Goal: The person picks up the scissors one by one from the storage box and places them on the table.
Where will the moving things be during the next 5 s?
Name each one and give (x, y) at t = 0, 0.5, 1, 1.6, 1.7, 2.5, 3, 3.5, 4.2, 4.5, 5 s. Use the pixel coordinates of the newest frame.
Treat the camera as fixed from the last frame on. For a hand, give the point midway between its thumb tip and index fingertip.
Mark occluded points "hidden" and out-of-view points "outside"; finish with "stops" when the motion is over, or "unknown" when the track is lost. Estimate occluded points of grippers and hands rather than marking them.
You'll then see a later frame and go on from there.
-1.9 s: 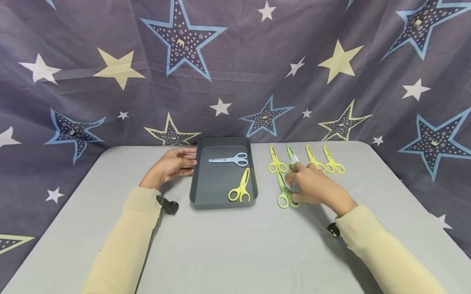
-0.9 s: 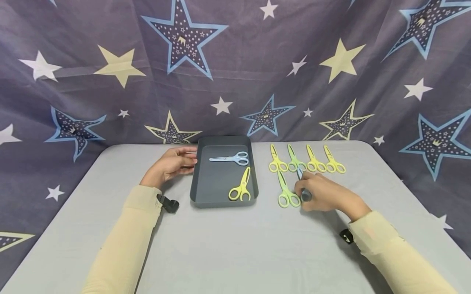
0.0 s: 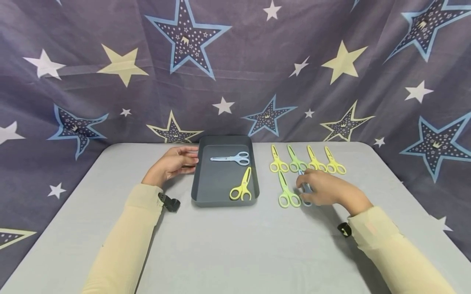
yellow scissors: (244, 185) (244, 185) (244, 185) (244, 185) (244, 185) (244, 185) (241, 183) (235, 178) (236, 179) (236, 179) (235, 174)
right hand: (292, 192) (276, 180) (251, 175) (224, 177) (223, 178) (229, 190) (226, 196) (225, 190) stops

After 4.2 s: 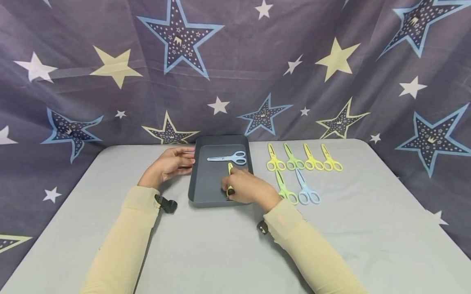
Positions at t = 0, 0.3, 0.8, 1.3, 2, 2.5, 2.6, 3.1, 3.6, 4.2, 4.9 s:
yellow scissors: (231, 179) (231, 179) (229, 174) (234, 165) (251, 155) (280, 157) (284, 158) (307, 169) (320, 177) (323, 186) (325, 186)
right hand: (222, 193) (221, 194) (220, 191) (222, 183) (238, 174) (264, 174) (269, 175) (294, 184) (309, 191) (312, 197) (315, 198)

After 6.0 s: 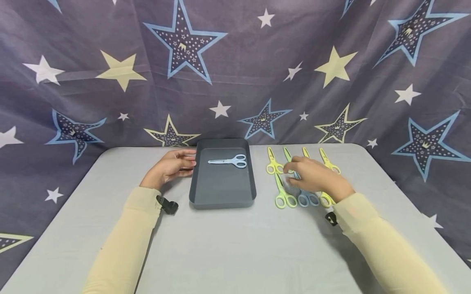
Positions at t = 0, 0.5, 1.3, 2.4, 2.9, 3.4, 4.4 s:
right hand: (279, 176) (248, 164) (222, 159) (216, 172) (217, 175) (218, 176) (217, 182)

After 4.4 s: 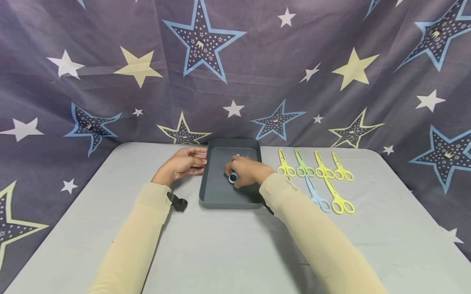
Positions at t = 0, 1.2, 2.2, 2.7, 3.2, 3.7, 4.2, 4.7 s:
light blue scissors: (235, 167) (235, 164) (270, 157) (296, 164) (321, 176) (343, 182) (352, 189) (354, 193)
right hand: (228, 181) (230, 179) (263, 173) (289, 180) (313, 191) (335, 200) (343, 205) (346, 208)

